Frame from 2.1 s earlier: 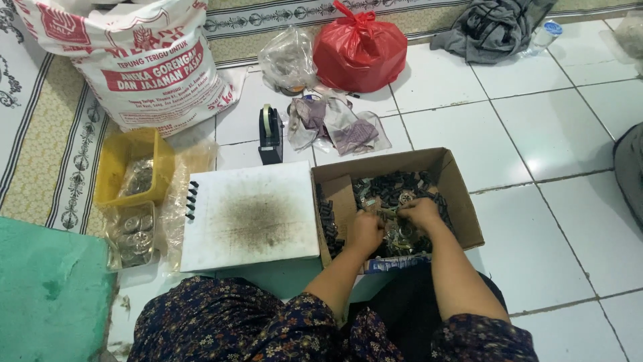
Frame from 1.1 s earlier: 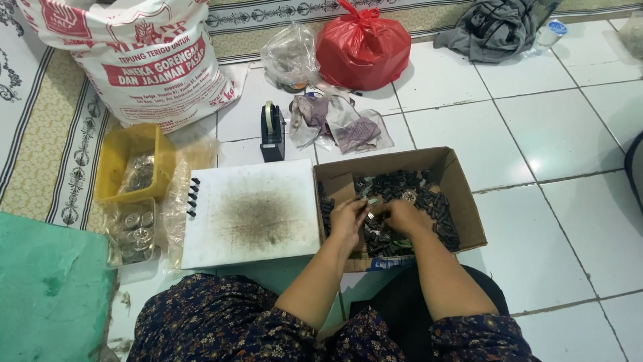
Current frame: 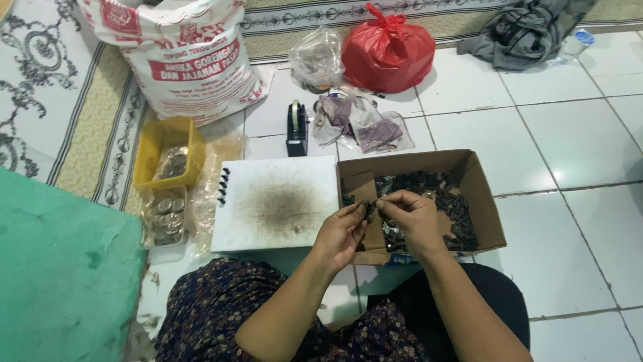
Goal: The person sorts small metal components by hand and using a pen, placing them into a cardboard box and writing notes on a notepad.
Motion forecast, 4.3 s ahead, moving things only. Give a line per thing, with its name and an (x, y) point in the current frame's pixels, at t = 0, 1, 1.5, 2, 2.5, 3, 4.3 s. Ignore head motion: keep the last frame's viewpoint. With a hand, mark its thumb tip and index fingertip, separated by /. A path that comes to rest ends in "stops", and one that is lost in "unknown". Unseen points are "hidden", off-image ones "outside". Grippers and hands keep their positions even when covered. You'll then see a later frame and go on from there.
small black plastic component: (370, 208) (317, 227) (304, 227) (286, 209) (260, 181) (243, 163) (239, 159)
left hand: (363, 208)/(363, 205) (318, 226)/(319, 221) (308, 229)/(308, 223) (286, 213)/(289, 211) (256, 207)/(266, 206) (252, 209)/(262, 207) (259, 212)/(260, 211)
right hand: (377, 206)/(380, 202) (330, 231)/(329, 224) (315, 235)/(315, 226) (295, 218)/(299, 209) (263, 189)/(267, 181) (251, 167)/(253, 163) (260, 175)/(262, 170)

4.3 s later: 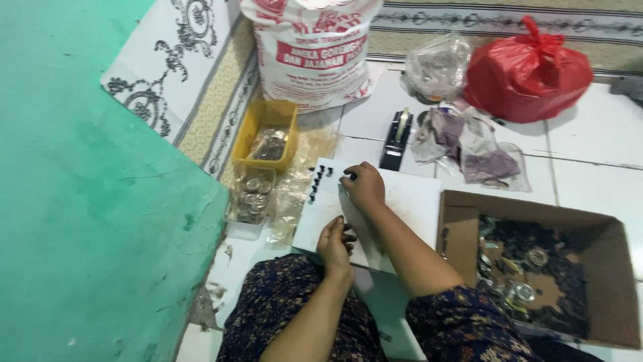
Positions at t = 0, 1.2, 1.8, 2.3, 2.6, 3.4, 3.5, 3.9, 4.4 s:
small black plastic component: hidden hidden hidden hidden hidden (473, 235) (458, 241) (439, 237) (434, 239)
left hand: (340, 222)/(340, 221) (469, 247)/(478, 233) (491, 233)/(489, 225) (489, 226)/(486, 221) (488, 221)/(479, 212) (470, 248)/(457, 225) (456, 247)/(445, 231) (433, 245)/(425, 230) (430, 240)/(424, 231)
right hand: (345, 181)/(348, 176) (493, 247)/(495, 244) (494, 239)/(496, 232) (504, 257)/(503, 255) (501, 263)/(501, 264) (492, 232)/(498, 226) (476, 234)/(481, 225) (442, 237)/(444, 225) (437, 240)/(434, 226)

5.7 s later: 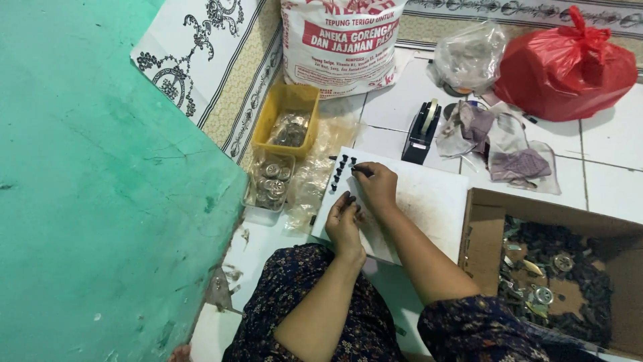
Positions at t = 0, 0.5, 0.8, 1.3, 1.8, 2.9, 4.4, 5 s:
small black plastic component: (355, 170) (350, 165) (335, 159) stops
small black plastic component: hidden hidden hidden hidden hidden hidden (465, 266) (398, 248)
left hand: (356, 205)/(349, 194) (358, 204)/(352, 193) (374, 208)/(369, 196) (497, 271)/(503, 267) (481, 253)/(480, 249) (504, 241)/(498, 234) (455, 265)/(445, 248) (391, 248)/(386, 229)
right hand: (356, 174)/(357, 168) (354, 170)/(354, 162) (411, 189)/(415, 180) (516, 278)/(519, 268) (499, 269)/(493, 264) (498, 246)/(499, 242) (467, 268)/(468, 257) (399, 250)/(398, 240)

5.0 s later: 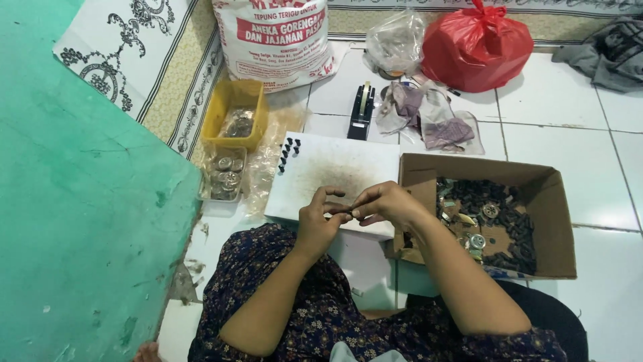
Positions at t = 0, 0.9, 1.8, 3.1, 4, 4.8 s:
small black plastic component: (351, 211) (287, 164) (299, 145) stops
left hand: (347, 214)/(340, 196) (286, 179)/(275, 168) (304, 176)/(301, 170) (429, 219)/(433, 217) (445, 214)/(443, 206) (436, 193)/(436, 190)
right hand: (356, 216)/(355, 208) (293, 171)/(297, 165) (315, 163)/(317, 152) (450, 221)/(449, 221) (452, 209)/(452, 209) (462, 198)/(466, 191)

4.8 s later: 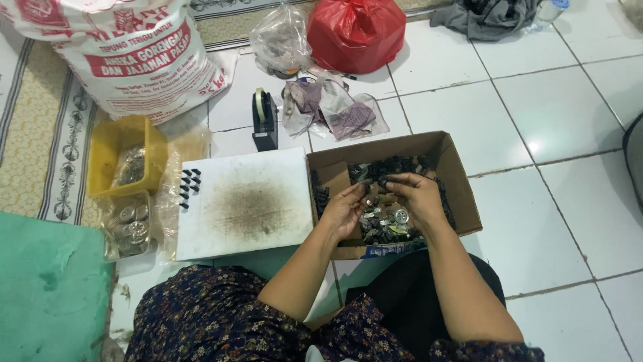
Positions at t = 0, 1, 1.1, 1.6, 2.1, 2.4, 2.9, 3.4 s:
small black plastic component: (366, 187) (327, 205) (328, 206) (325, 209) (288, 200) (248, 206) (222, 183) (221, 182)
left hand: (364, 188)/(365, 184) (326, 206)/(326, 205) (326, 209)/(327, 209) (321, 209)/(324, 209) (280, 198)/(284, 194) (244, 210)/(248, 203) (210, 204)/(225, 203) (213, 203)/(226, 203)
right hand: (387, 187)/(391, 178) (334, 213)/(331, 198) (334, 211)/(331, 197) (328, 211)/(326, 203) (295, 205)/(295, 191) (248, 213)/(249, 201) (228, 187)/(228, 183) (227, 185)/(227, 179)

